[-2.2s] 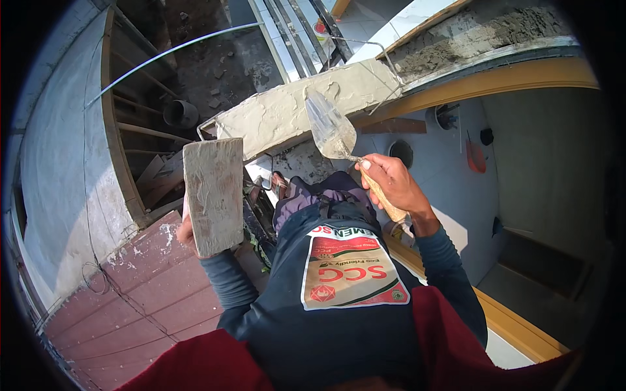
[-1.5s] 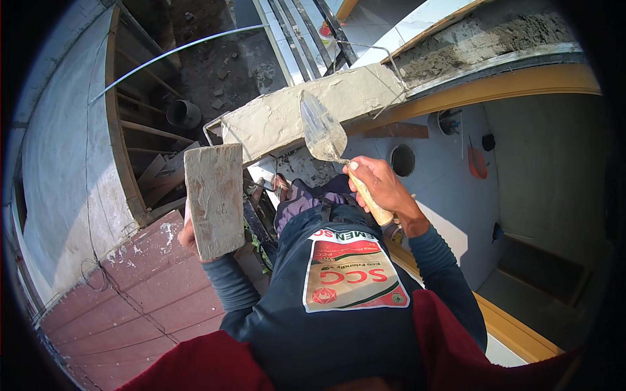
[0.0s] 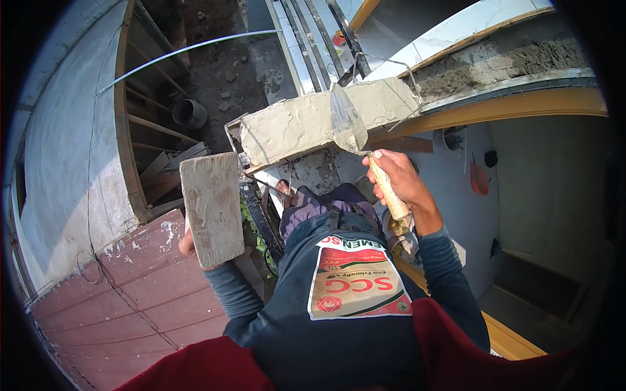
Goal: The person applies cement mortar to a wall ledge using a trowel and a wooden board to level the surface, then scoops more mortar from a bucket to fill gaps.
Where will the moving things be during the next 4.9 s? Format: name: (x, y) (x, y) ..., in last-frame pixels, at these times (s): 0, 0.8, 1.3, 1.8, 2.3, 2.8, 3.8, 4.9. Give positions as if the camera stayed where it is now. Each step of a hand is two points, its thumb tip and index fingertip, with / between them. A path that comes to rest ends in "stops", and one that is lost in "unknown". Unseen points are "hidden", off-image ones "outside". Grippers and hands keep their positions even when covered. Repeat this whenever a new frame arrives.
steel trowel with wooden handle: (359, 147) (360, 160) (311, 170) (308, 156) (370, 126) (328, 139) (305, 152) (348, 137)
left hand: (192, 237)/(193, 211) (202, 232)/(184, 224) (219, 223)/(200, 221) (203, 227)/(199, 197) (198, 234)/(196, 193) (198, 227)/(198, 194) stops
right hand: (376, 153)/(366, 165) (386, 169)/(376, 182) (336, 174)/(337, 187) (328, 173)/(342, 176) (385, 141)/(388, 154) (344, 162)/(356, 163) (330, 163)/(341, 172) (363, 151)/(375, 163)

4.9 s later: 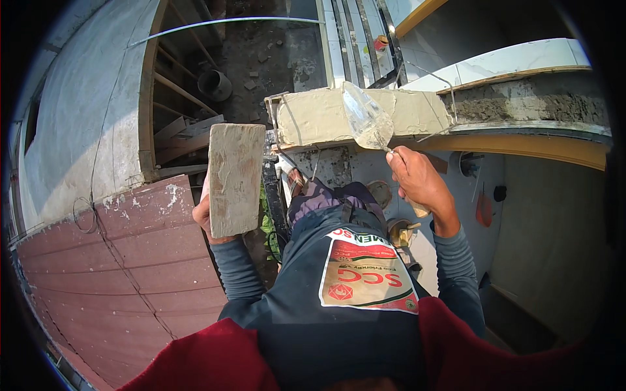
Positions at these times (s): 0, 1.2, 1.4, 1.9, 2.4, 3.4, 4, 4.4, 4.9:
steel trowel with wooden handle: (379, 139) (427, 80) (429, 84) (422, 85) (398, 79) (385, 85) (427, 162) (407, 152) (364, 187)
left hand: (214, 196)/(217, 157) (213, 196)/(217, 159) (210, 198)/(216, 161) (211, 198)/(218, 155) (210, 200)/(216, 158) (204, 205)/(215, 162) (212, 191)/(206, 169) (221, 194)/(211, 183) (209, 199)/(208, 184)
right hand: (390, 155)/(398, 170) (449, 97)/(446, 93) (451, 101)/(448, 98) (441, 108)/(439, 97) (417, 108)/(417, 94) (409, 123)/(412, 109) (449, 173)/(433, 175) (421, 161)/(411, 170) (389, 196)/(382, 208)

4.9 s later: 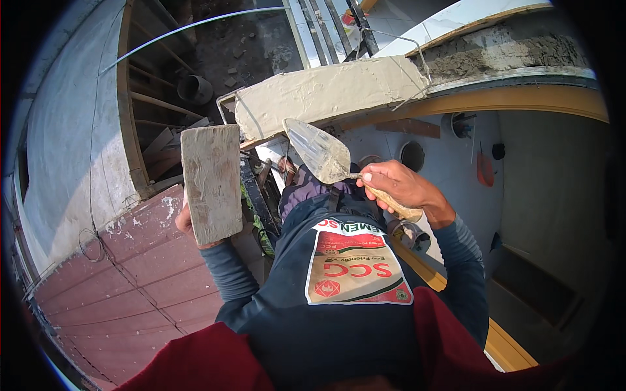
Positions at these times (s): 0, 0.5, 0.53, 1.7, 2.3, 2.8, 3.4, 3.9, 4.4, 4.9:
steel trowel with wooden handle: (340, 168) (371, 126) (365, 126) (356, 133) (366, 116) (465, 144) (449, 152) (396, 104) (418, 147) (410, 110)
rectangular wooden float board: (212, 183) (213, 181) (213, 181) (209, 192) (209, 193) (342, 169) (352, 120) (325, 162) (302, 171) (297, 172)
bent metal rod clamp: (424, 62) (424, 62) (424, 62) (424, 62) (424, 62) (424, 62) (358, 76) (330, 93) stops
left hand: (191, 209)/(188, 194) (186, 207)/(190, 185) (187, 208)/(190, 182) (188, 218)/(189, 184) (188, 222)/(188, 186) (336, 176)/(345, 116) (342, 122)/(362, 97) (308, 173)/(320, 122) (287, 183)/(297, 125) (280, 182)/(291, 124)
right hand: (367, 173)/(364, 187) (391, 129)/(385, 144) (386, 131)/(380, 146) (384, 166)/(387, 151) (393, 156)/(393, 142) (472, 176)/(462, 164) (448, 179)/(444, 172) (408, 121)/(410, 132) (431, 158)/(433, 172) (417, 124)/(423, 138)

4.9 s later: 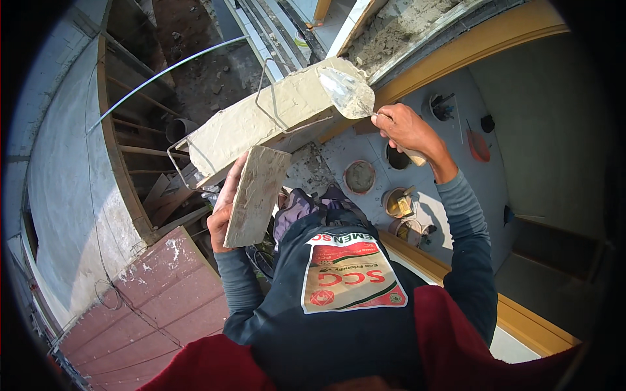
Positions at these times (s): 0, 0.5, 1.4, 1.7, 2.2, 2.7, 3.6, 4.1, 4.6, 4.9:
steel trowel with wooden handle: (364, 108) (382, 146) (351, 123) (353, 111) (356, 111) (366, 103) (369, 123) (433, 153) (338, 126) (319, 139)
rectangular wooden float board: (256, 196) (252, 195) (250, 196) (248, 197) (244, 198) (243, 202) (287, 166) (353, 124) (211, 180) (207, 203)
bent metal rod clamp: (269, 115) (269, 115) (269, 115) (269, 115) (269, 115) (269, 115) (269, 115) (334, 65) (346, 59) (346, 59)
right hand: (374, 119)/(385, 131) (397, 151)/(394, 163) (371, 116)/(366, 133) (366, 106)/(363, 122) (376, 111)/(372, 127) (378, 107)/(379, 121) (391, 125)/(386, 139) (459, 165)/(441, 170) (358, 130)/(349, 143) (336, 139)/(333, 154)

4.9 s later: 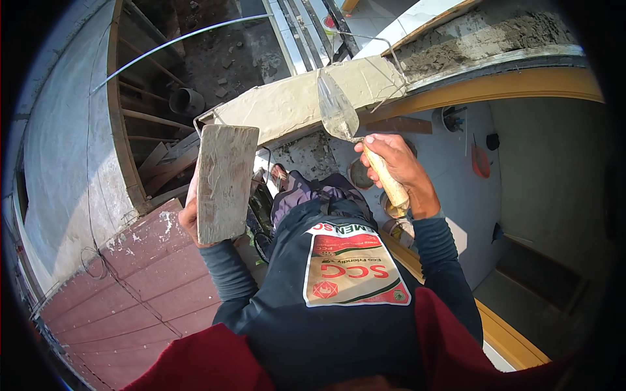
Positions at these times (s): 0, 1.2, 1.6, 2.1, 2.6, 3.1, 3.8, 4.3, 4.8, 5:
steel trowel with wooden handle: (349, 134) (441, 147) (409, 113) (421, 103) (432, 125) (425, 150) (417, 113) (428, 140) (413, 130) (414, 120)
rectangular wooden float board: (226, 183) (382, 141) (319, 158) (324, 137) (343, 136) (357, 119) (360, 96) (329, 63) (344, 74) (350, 87)
bent metal rod clamp: (397, 63) (378, 73) (302, 89) stops
left hand: (191, 204)/(208, 157) (377, 140)/(368, 85) (312, 163)/(311, 114) (304, 140)/(322, 117) (324, 137)/(340, 118) (333, 115)/(357, 113) (342, 86)/(365, 83) (319, 64)/(334, 57) (327, 80)/(348, 72) (327, 89)/(351, 82)
right hand: (367, 138)/(359, 151) (427, 175)/(432, 169) (400, 147)/(409, 140) (416, 127)/(423, 124) (423, 148)/(426, 149) (440, 183)/(428, 177) (398, 157)/(410, 148) (418, 177)/(428, 167) (405, 174)/(415, 162) (403, 163)/(407, 154)

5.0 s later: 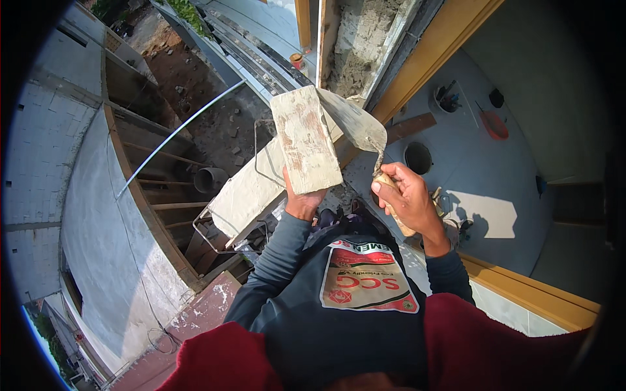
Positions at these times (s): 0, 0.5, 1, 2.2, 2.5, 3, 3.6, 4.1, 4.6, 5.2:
steel trowel with wooden handle: (372, 142) (379, 151) (404, 146) (374, 162) (352, 174) (359, 151) (359, 146) (344, 162) (358, 147) (355, 155)
rectangular wooden float board: (306, 140) (317, 148) (291, 175) (267, 185) (267, 186) (263, 189) (260, 193) (256, 193) (255, 194) (251, 195)
left hand: (288, 152)/(305, 135) (298, 158)/(310, 144) (276, 185)/(289, 171) (253, 198)/(264, 183) (251, 199)/(264, 185) (248, 204)/(259, 190) (243, 210)/(255, 193) (239, 214)/(255, 194) (237, 212)/(249, 194) (238, 209)/(247, 194)
right hand: (377, 189)/(380, 176) (394, 189)/(398, 175) (401, 182)/(408, 173) (395, 169)/(383, 177) (380, 174)/(366, 186) (381, 153)/(370, 164) (377, 147)/(369, 158) (370, 163)/(357, 174) (376, 152)/(365, 162) (376, 159)/(364, 169)

